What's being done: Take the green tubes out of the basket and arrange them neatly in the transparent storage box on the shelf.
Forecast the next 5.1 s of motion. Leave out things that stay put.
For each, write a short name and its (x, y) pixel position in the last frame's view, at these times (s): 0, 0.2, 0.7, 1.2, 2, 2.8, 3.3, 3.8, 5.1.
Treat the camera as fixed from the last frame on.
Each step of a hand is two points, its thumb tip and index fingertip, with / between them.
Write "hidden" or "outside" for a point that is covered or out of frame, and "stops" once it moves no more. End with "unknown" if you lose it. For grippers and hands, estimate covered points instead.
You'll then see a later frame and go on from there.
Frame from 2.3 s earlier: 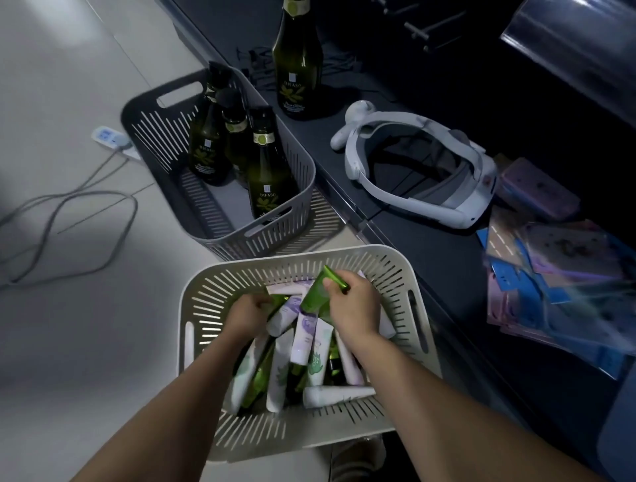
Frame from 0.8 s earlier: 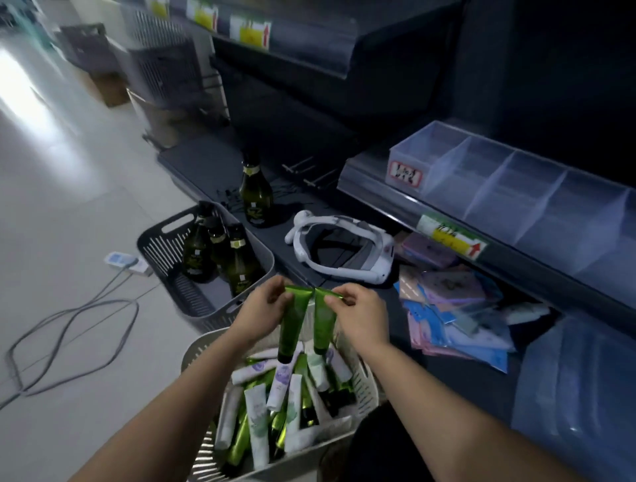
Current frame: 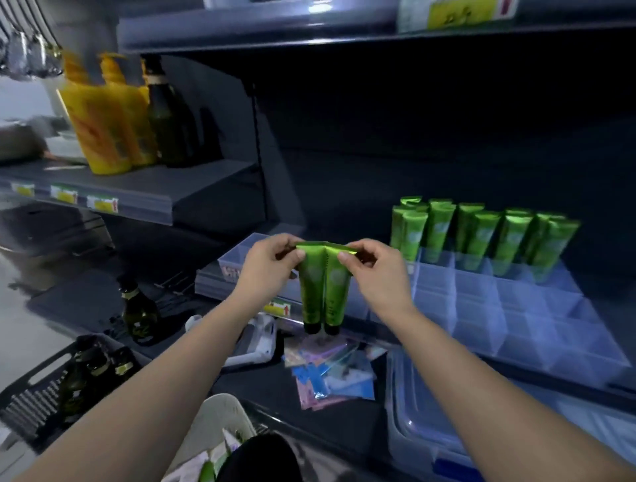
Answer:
green tube with black cap: (337, 288) (392, 263) (480, 228) (469, 229) (447, 244) stops
green tube with black cap: (312, 286) (365, 259) (451, 216) (445, 231) (438, 224) (434, 234) stops
left hand: (298, 250)/(306, 252) (352, 222)/(357, 223) (445, 186)/(453, 184) (446, 205)/(449, 204) (441, 211)/(437, 209) (349, 236)/(345, 226) (174, 401)/(172, 390) outside outside/(164, 477)
right hand: (337, 250)/(339, 250) (394, 224)/(403, 223) (484, 196)/(489, 191) (479, 202)/(478, 200) (457, 222)/(455, 221) (374, 243)/(379, 222) (206, 393)/(209, 377) (176, 468)/(179, 457) (180, 455)/(182, 458)

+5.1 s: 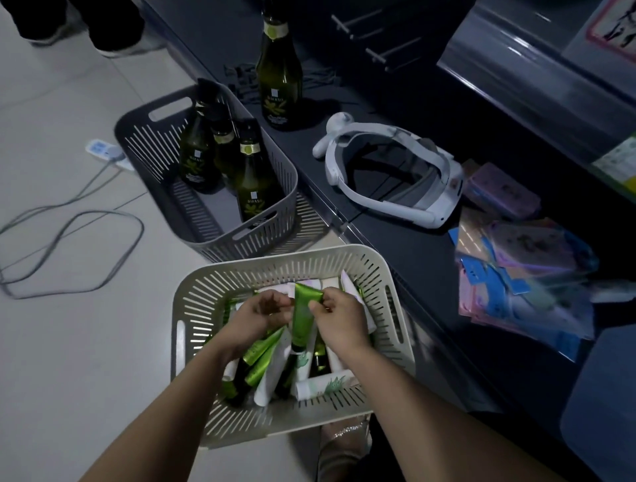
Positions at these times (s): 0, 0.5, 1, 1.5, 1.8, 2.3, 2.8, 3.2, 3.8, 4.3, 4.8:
green tube with black cap: (303, 316) (319, 306) (335, 301) (505, 310) outside hidden hidden hidden hidden hidden hidden
green tube with black cap: (260, 366) (264, 363) (271, 311) (430, 274) outside hidden hidden hidden hidden hidden hidden
left hand: (288, 318)/(287, 309) (285, 327)/(276, 339) (273, 356)/(278, 341) (403, 254)/(425, 262) outside unknown
right hand: (311, 303)/(317, 314) (326, 286)/(323, 281) (345, 282)/(341, 279) (512, 253)/(518, 253) outside unknown

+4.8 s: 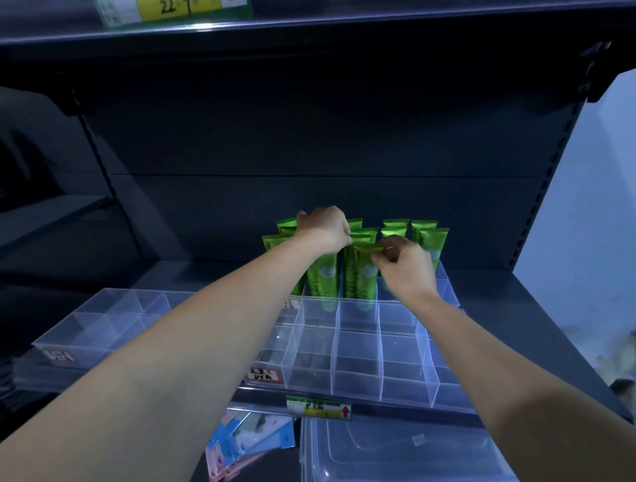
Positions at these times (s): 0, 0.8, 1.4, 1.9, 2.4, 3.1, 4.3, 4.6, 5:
green tube with black cap: hidden hidden hidden hidden outside outside outside outside (114, 461)
green tube with black cap: hidden hidden hidden hidden outside outside outside outside (84, 464)
left hand: (351, 234)/(351, 234) (183, 307)/(185, 294) outside outside outside outside outside outside (82, 427)/(72, 432)
right hand: (374, 252)/(378, 241) (212, 318)/(217, 282) outside outside outside outside outside outside (125, 414)/(121, 419)

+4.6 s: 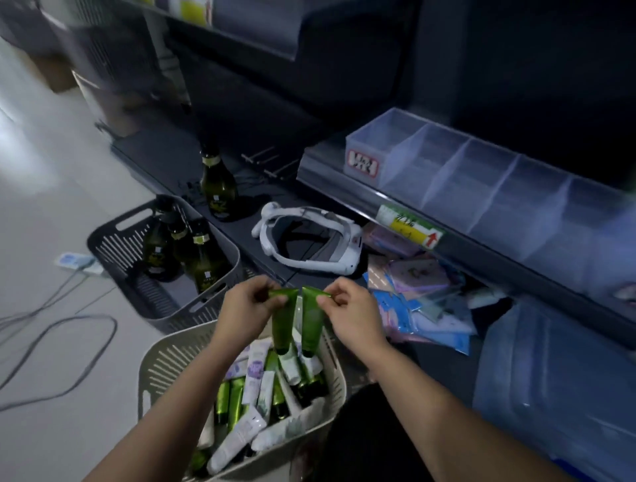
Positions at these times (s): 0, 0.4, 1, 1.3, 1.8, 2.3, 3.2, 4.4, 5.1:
green tube with black cap: (312, 322) (465, 302) outside outside outside outside outside hidden hidden
green tube with black cap: (282, 320) (411, 283) outside outside outside outside outside hidden hidden
left hand: (284, 299)/(280, 300) (424, 248)/(417, 248) outside outside outside outside outside (304, 305)/(300, 289) (224, 384)/(227, 376)
right hand: (316, 296)/(324, 300) (476, 258)/(493, 264) outside unknown

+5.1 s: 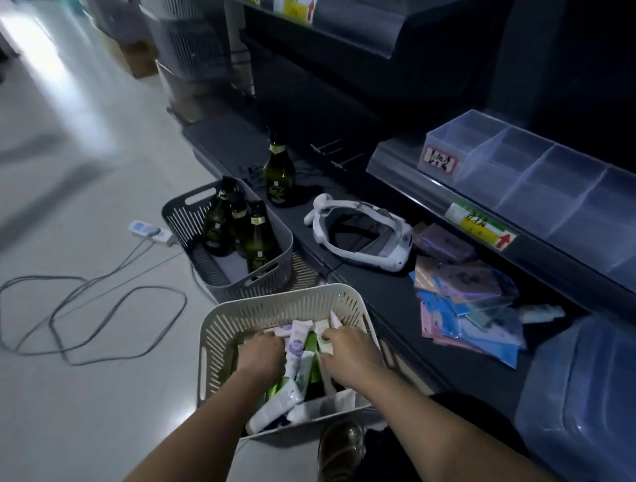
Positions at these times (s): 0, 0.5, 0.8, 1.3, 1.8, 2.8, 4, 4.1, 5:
green tube with black cap: (312, 360) (312, 360) (312, 360) (312, 360) (333, 332) (349, 304) hidden hidden hidden
green tube with black cap: hidden hidden hidden (300, 366) (310, 341) (331, 303) hidden hidden outside
white tube with purple print: (296, 347) (296, 347) (302, 330) (270, 373) stops
left hand: (276, 353)/(277, 347) (304, 345)/(303, 342) (309, 335)/(311, 329) (301, 342)/(300, 342) (298, 341)/(302, 344) (328, 287)/(334, 286) unknown
right hand: (323, 348)/(322, 333) (325, 344)/(325, 337) (328, 345)/(328, 340) (322, 343)/(323, 337) (328, 323)/(332, 316) (344, 288)/(354, 285) unknown

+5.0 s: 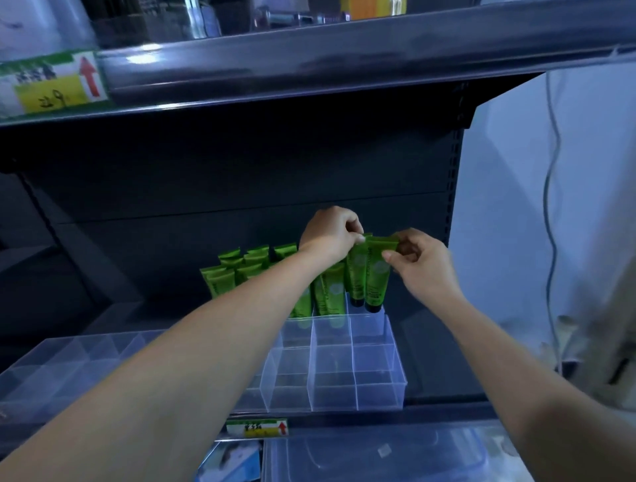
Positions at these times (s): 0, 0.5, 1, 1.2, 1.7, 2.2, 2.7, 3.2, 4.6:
green tube with black cap: (378, 273) (371, 278) (364, 288) (363, 288) (364, 289) (364, 289) hidden hidden hidden
left hand: (361, 236)/(362, 236) (353, 248)/(359, 249) (357, 253)/(357, 253) (354, 254)/(355, 251) (329, 245)/(330, 241) (110, 363)/(110, 355) outside outside outside
right hand: (383, 251)/(387, 243) (377, 257)/(376, 250) (371, 269)/(369, 263) (370, 268)/(368, 263) (356, 260)/(366, 235) (135, 362)/(135, 327) outside outside outside

